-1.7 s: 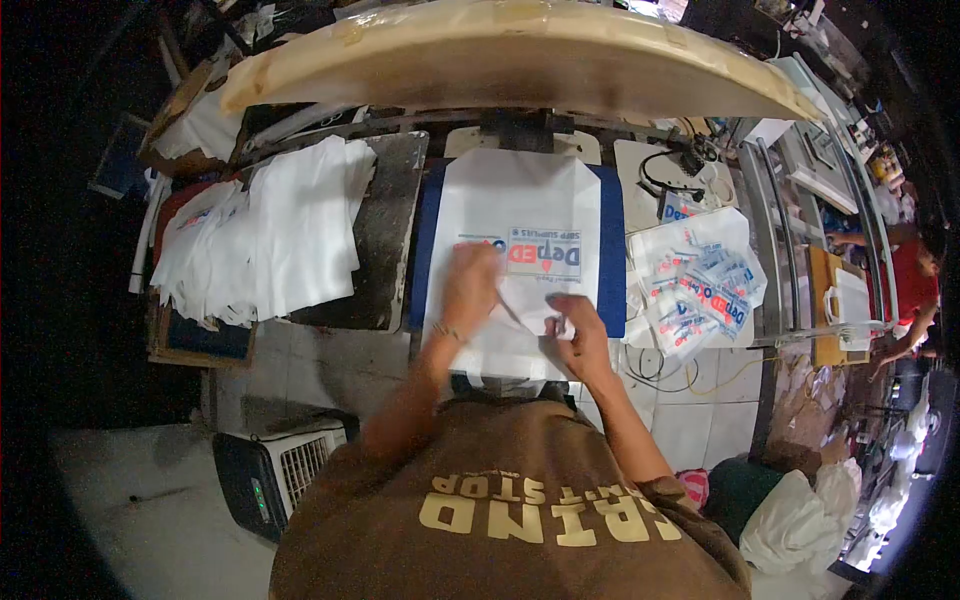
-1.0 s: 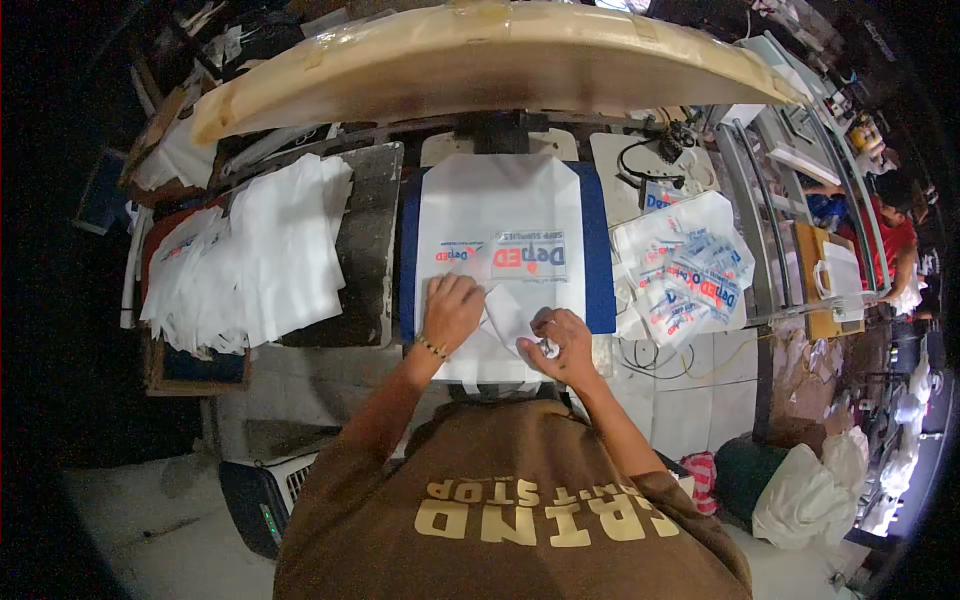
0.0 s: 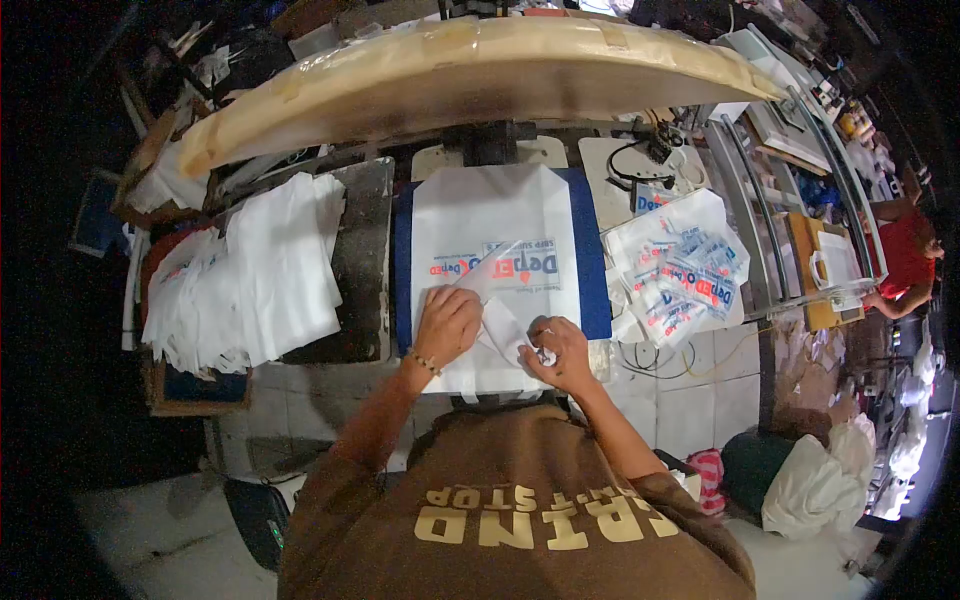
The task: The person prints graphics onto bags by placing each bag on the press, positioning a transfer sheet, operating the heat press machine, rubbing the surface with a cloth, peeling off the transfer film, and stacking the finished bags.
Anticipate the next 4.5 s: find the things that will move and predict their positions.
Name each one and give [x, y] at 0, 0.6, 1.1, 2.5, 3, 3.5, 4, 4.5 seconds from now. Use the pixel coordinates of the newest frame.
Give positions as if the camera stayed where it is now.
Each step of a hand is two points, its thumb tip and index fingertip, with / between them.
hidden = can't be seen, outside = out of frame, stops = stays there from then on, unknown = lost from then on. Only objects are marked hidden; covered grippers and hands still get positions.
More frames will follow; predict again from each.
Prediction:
white tote bag with printed logo: [492, 274] [492, 274] [491, 285] [652, 534] [656, 522] hidden hidden hidden
clear transfer film: [502, 270] [411, 408] hidden hidden hidden hidden hidden hidden
small white rubbing cloth: [513, 336] [574, 389] [559, 372] [601, 494] [608, 466] [575, 343] [374, 241] [358, 241]
left hand: [478, 315]/[479, 311] [386, 377]/[388, 377] [430, 367]/[412, 364] [528, 462]/[521, 449] [492, 443]/[487, 434] [421, 411]/[414, 383] [356, 248]/[340, 221] [290, 261]/[286, 271]
right hand: [524, 347]/[538, 343] [587, 347]/[592, 344] [556, 353]/[579, 343] [622, 501]/[613, 491] [627, 450]/[618, 453] [580, 332]/[581, 327] [408, 335]/[415, 309] [411, 338]/[411, 322]

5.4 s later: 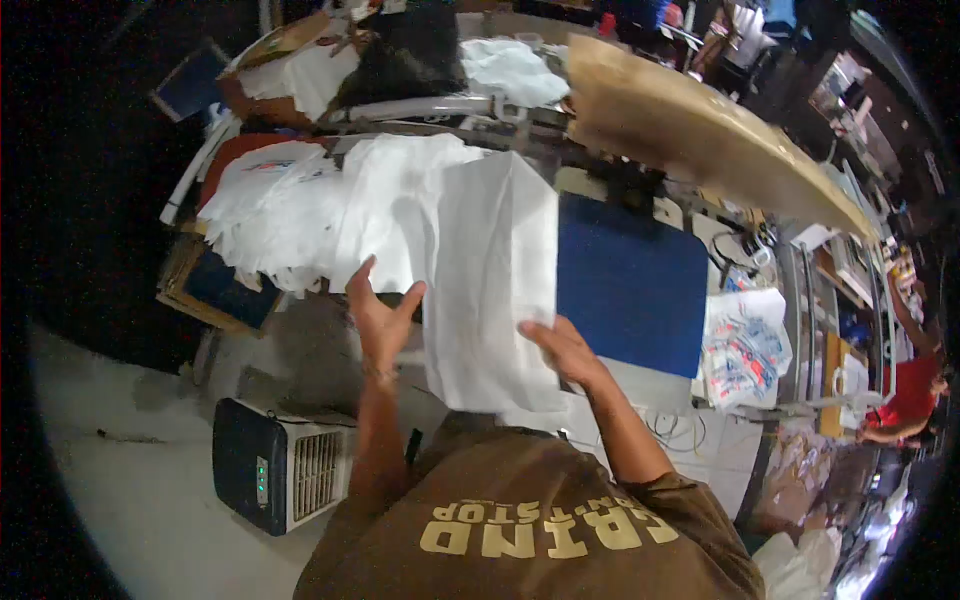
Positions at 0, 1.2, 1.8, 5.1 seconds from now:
white tote bag: [492, 285] [636, 308] [635, 303] [630, 324]
logo transfer sheet: hidden [759, 368] [740, 359] hidden
left hand: [420, 282]/[391, 262] [632, 330]/[637, 288] [642, 350]/[639, 304] unknown
right hand: [523, 314]/[516, 309] [729, 361]/[742, 356] [746, 346]/[750, 344] unknown

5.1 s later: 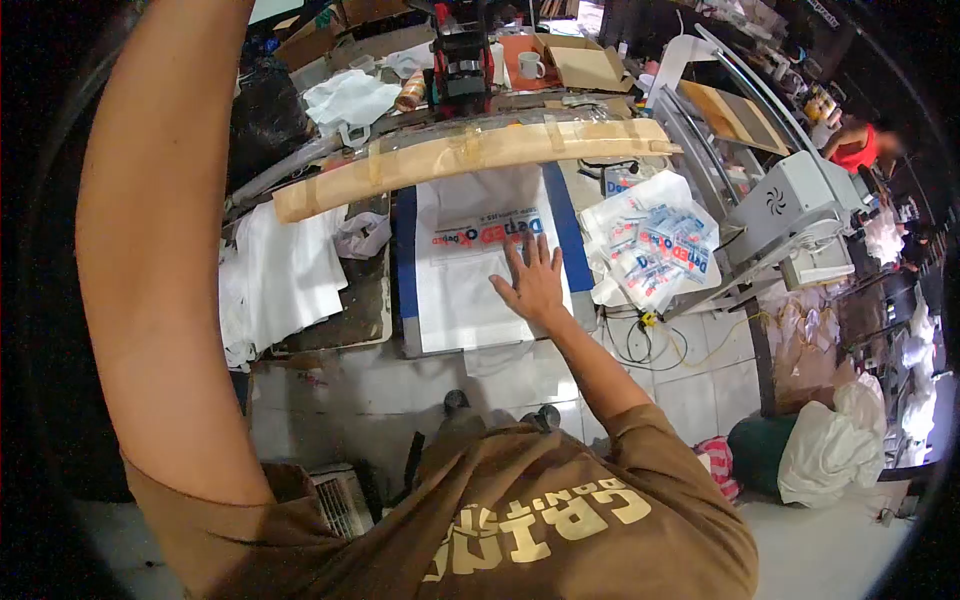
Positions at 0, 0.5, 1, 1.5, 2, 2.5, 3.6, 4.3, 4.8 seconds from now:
heat press upper platen with handle: hidden hidden [478, 198] [497, 238] [471, 242] [462, 242] [468, 219] [440, 232] [427, 232]

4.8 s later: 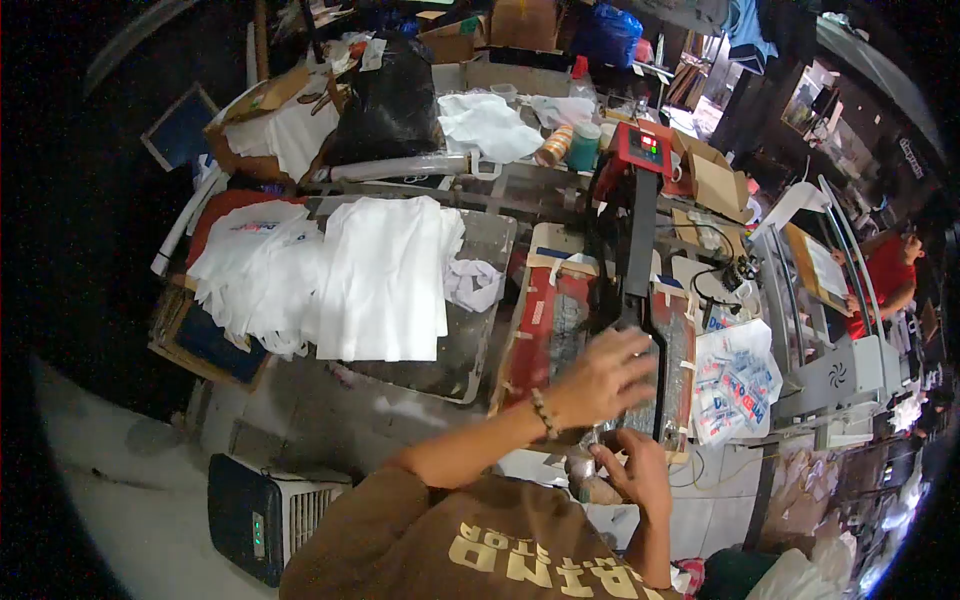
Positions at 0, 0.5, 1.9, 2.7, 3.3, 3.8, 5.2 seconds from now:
heat press upper platen with handle: [600, 352] [592, 349] [587, 341] [599, 365] [602, 360] [603, 363] [628, 375]
left hand: [648, 387]/[648, 357] [640, 412]/[622, 408] [637, 409]/[629, 401] [632, 336]/[603, 313] [637, 339]/[605, 316] [634, 337]/[603, 314] [656, 304]/[628, 294]
right hand: [598, 445]/[610, 440] [594, 440]/[607, 438] [594, 457]/[607, 445] [577, 509]/[609, 480] [574, 509]/[606, 482] [575, 508]/[606, 482] [629, 537]/[672, 494]

